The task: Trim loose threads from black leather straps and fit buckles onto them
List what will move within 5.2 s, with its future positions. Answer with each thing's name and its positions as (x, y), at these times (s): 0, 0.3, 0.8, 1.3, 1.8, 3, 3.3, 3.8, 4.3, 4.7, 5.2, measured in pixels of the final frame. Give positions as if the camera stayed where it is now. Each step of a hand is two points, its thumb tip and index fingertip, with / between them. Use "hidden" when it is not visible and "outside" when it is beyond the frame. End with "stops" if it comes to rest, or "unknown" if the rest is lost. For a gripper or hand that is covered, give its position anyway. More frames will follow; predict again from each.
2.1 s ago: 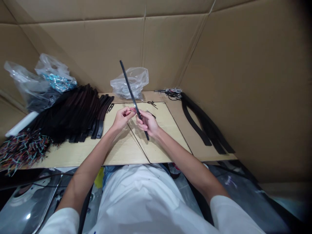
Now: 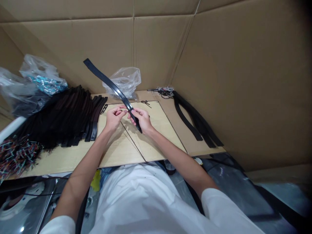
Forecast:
black leather strap: (117, 92) (117, 88) (114, 84) (124, 80) (123, 84) (116, 92) (114, 89) (105, 88) (97, 88) (116, 88) (115, 85)
left hand: (128, 110)/(117, 117) (130, 111)/(120, 117) (131, 110)/(121, 116) (128, 108)/(124, 116) (126, 108)/(124, 111) (129, 111)/(125, 107) (128, 111)/(126, 111) (130, 115)/(131, 109) (132, 114)/(129, 109) (132, 114)/(131, 110) (131, 112)/(127, 113)
right hand: (130, 110)/(129, 113) (130, 110)/(128, 115) (130, 107)/(129, 113) (132, 105)/(130, 112) (132, 105)/(128, 113) (129, 107)/(128, 114) (129, 110)/(132, 115) (131, 108)/(129, 121) (129, 110)/(131, 117) (129, 109)/(129, 120) (131, 107)/(131, 117)

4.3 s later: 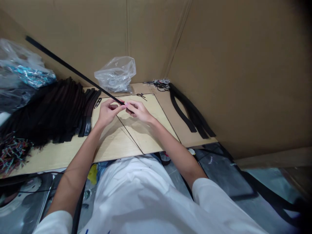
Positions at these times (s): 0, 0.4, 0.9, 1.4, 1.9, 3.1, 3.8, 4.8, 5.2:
black leather strap: (87, 79) (108, 79) (107, 76) (112, 79) (112, 94) (107, 90) (100, 82) (101, 73) (109, 84)
right hand: (124, 102)/(125, 110) (123, 101)/(124, 113) (125, 99)/(126, 110) (126, 99)/(126, 111) (123, 103)/(125, 118) (124, 105)/(124, 112) (125, 104)/(125, 115) (126, 103)/(128, 114) (128, 102)/(129, 116)

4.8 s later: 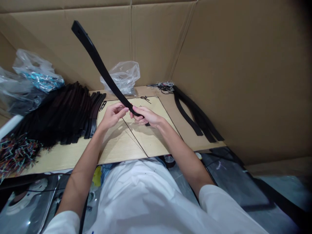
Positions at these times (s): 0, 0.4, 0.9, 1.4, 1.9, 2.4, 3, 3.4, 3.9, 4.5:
black leather strap: (107, 78) (115, 88) (116, 96) (110, 97) (110, 98) (100, 90) (96, 77) (114, 75) (113, 89) (120, 78)
left hand: (130, 109)/(131, 108) (130, 111)/(130, 110) (132, 111)/(131, 108) (133, 109)/(130, 110) (133, 111)/(131, 113) (133, 108)/(130, 110) (131, 108)/(130, 107) (130, 107)/(128, 106) (133, 111)/(127, 114) (130, 111)/(130, 109)

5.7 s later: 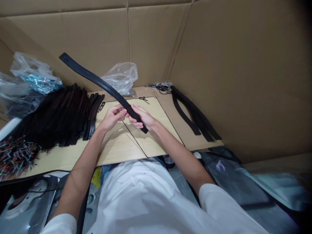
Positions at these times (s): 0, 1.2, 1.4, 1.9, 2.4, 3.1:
black leather strap: (108, 88) (103, 86) (109, 82) (118, 97) (97, 97) (111, 96)
right hand: (130, 104)/(127, 116) (127, 111)/(127, 119) (128, 108)/(127, 118) (130, 106)/(128, 122) (128, 108)/(128, 117) (128, 105)/(132, 118)

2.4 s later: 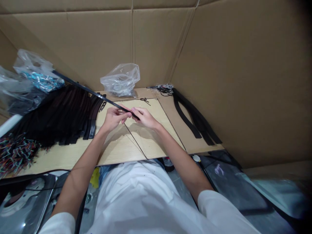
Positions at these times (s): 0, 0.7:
black leather strap: (100, 96) (114, 96)

